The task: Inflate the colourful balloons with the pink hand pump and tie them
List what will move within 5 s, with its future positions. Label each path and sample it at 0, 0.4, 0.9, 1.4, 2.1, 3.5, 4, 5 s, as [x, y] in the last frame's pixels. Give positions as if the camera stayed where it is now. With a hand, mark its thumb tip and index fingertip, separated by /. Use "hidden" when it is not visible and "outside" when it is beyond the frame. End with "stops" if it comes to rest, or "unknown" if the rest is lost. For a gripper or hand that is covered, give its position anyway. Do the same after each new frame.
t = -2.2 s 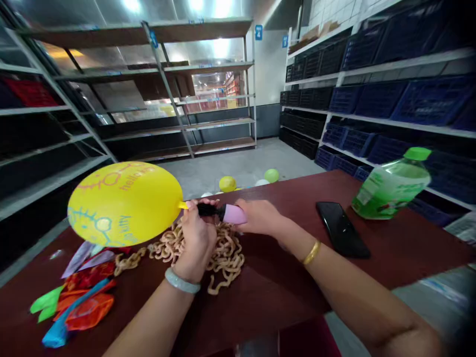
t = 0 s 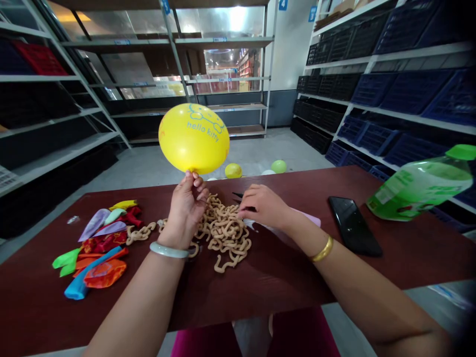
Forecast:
yellow Hello Kitty balloon: [193, 139] [192, 141] [215, 145] [205, 157] [227, 148] [159, 124] [205, 153] [217, 151]
short beige string piece: hidden hidden [243, 191] [211, 193] [223, 185] [196, 179] [204, 181] [211, 190]
left hand: [192, 170]/[195, 177] [195, 171]/[196, 178] [203, 174]/[204, 181] [207, 176]/[209, 183] [224, 181]/[224, 190] [200, 172]/[194, 181] [205, 174]/[204, 186] [213, 188]/[213, 191]
right hand: [236, 215]/[242, 213] [235, 208]/[237, 213] [242, 163]/[232, 179] [215, 187]/[222, 198] [213, 167]/[219, 179] [197, 185]/[196, 186] [210, 181]/[214, 188] [212, 183]/[210, 186]

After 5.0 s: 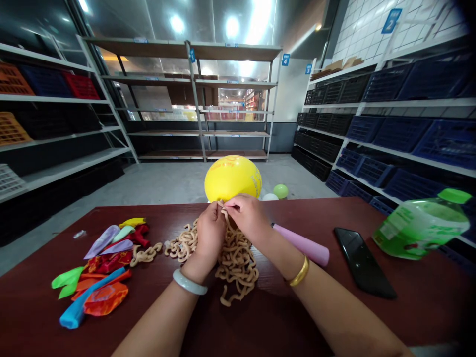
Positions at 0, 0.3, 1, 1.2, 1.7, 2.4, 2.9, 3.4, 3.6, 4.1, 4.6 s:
yellow Hello Kitty balloon: [233, 178] [227, 174] [219, 163] [221, 166] [227, 166] [221, 170] [223, 170] [210, 171] [222, 169] [226, 170] hidden
short beige string piece: [225, 213] [226, 215] [223, 212] [222, 212] [220, 213] [235, 205] [248, 200] hidden hidden hidden hidden
left hand: [226, 211]/[227, 215] [226, 210]/[230, 213] [223, 200]/[227, 206] [224, 200]/[228, 204] [229, 204]/[229, 207] [233, 203]/[234, 218] [239, 206]/[244, 215] [233, 207]/[238, 208] [234, 207]/[238, 210] [228, 206]/[232, 204] [215, 199]/[221, 194]
right hand: [226, 206]/[223, 210] [227, 207]/[226, 210] [227, 200]/[226, 206] [227, 199]/[226, 202] [226, 202]/[226, 206] [250, 190]/[244, 192] [260, 182]/[258, 186] [228, 200]/[234, 211] [229, 196]/[233, 207] [234, 179]/[238, 187] [147, 252]/[153, 242]

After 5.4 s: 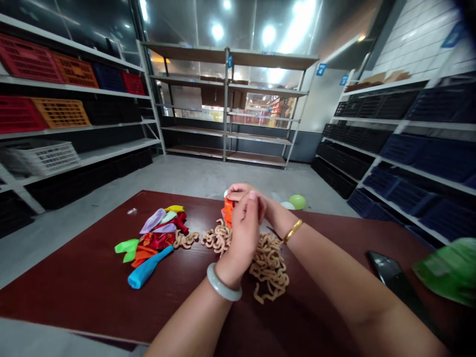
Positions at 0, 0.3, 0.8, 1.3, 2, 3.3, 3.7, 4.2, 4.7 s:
pink hand pump: [323, 252] [323, 252] [325, 254] [313, 234] [296, 237] [298, 235] [290, 232] [302, 229] [299, 228]
orange balloon with pink print: [239, 214] [263, 197] [257, 204] [247, 200] [254, 203] [258, 198] [202, 173] [222, 184] [239, 186]
left hand: [254, 193]/[263, 208] [254, 196]/[268, 203] [252, 202]/[259, 202] [244, 199]/[250, 196] [261, 198]/[265, 201] [267, 197]/[265, 202] [218, 182]/[221, 187] [243, 190]/[243, 195] [259, 195]/[257, 201]

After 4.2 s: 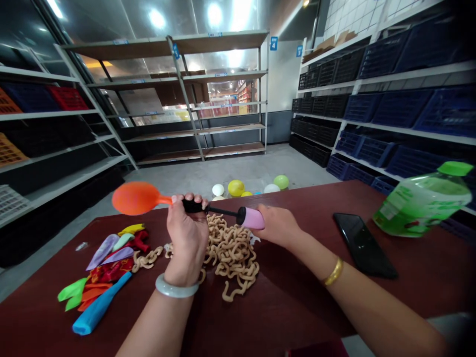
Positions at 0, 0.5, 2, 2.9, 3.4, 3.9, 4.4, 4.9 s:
pink hand pump: [251, 218] [246, 219] [261, 211] [249, 185] [236, 192] stops
orange balloon with pink print: [136, 198] [160, 194] [148, 185] [105, 179] [137, 182] [74, 192] [49, 176] [126, 180]
left hand: [182, 194]/[184, 200] [200, 195]/[201, 202] [200, 183]/[202, 192] [155, 166]/[155, 173] [191, 170]/[196, 179] [159, 168]/[170, 176] [161, 162]/[171, 173] [189, 173]/[196, 182]
right hand: [252, 229]/[259, 217] [245, 229]/[250, 216] [259, 218]/[264, 209] [252, 195]/[255, 185] [237, 199]/[243, 189] [242, 200]/[247, 187] [241, 201]/[246, 186] [238, 204]/[244, 192]

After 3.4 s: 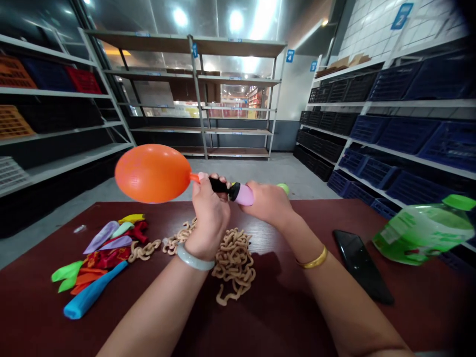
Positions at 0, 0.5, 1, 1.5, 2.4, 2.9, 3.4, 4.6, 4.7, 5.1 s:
orange balloon with pink print: [152, 174] [93, 175] [75, 157] [142, 170] [127, 182] [58, 160] [122, 165] [123, 184] [101, 187] [98, 176]
left hand: [204, 168]/[207, 177] [174, 162]/[183, 171] [178, 157]/[185, 168] [202, 171]/[207, 181] [194, 168]/[200, 178] [165, 155]/[171, 166] [205, 171]/[209, 181] [201, 170]/[202, 178] [188, 167]/[190, 175] [175, 167]/[180, 173]
right hand: [242, 202]/[249, 193] [247, 204]/[253, 192] [245, 205]/[252, 190] [243, 207]/[249, 196] [245, 206]/[251, 196] [249, 209]/[252, 196] [245, 206]/[252, 197] [241, 206]/[245, 196] [244, 206]/[248, 196] [254, 203]/[257, 195]

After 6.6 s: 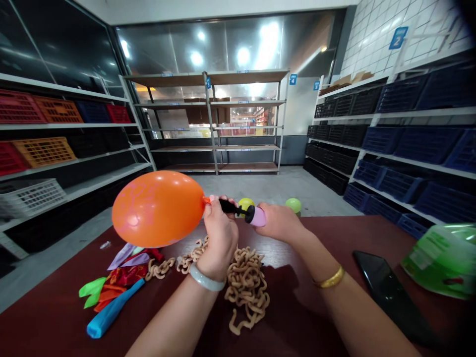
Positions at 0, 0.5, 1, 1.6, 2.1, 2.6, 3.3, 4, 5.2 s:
pink hand pump: [257, 216] [268, 214] [257, 217] [265, 215] [261, 217] [268, 217] [257, 222] [257, 223] [276, 263]
orange balloon with pink print: [158, 208] [144, 206] [154, 199] [146, 217] [151, 210] [141, 211] [170, 214] [181, 197] [196, 183]
left hand: [216, 192]/[217, 199] [201, 189]/[203, 196] [220, 194]/[221, 200] [209, 194]/[213, 199] [211, 192]/[214, 198] [197, 191]/[202, 195] [229, 199]/[232, 205] [217, 195]/[220, 200] [226, 197]/[225, 209]
right hand: [257, 225]/[261, 216] [269, 221]/[271, 214] [257, 226]/[261, 217] [264, 226]/[266, 216] [260, 228]/[262, 218] [267, 229]/[269, 219] [242, 231]/[245, 212] [243, 228]/[246, 220] [254, 234]/[265, 230]

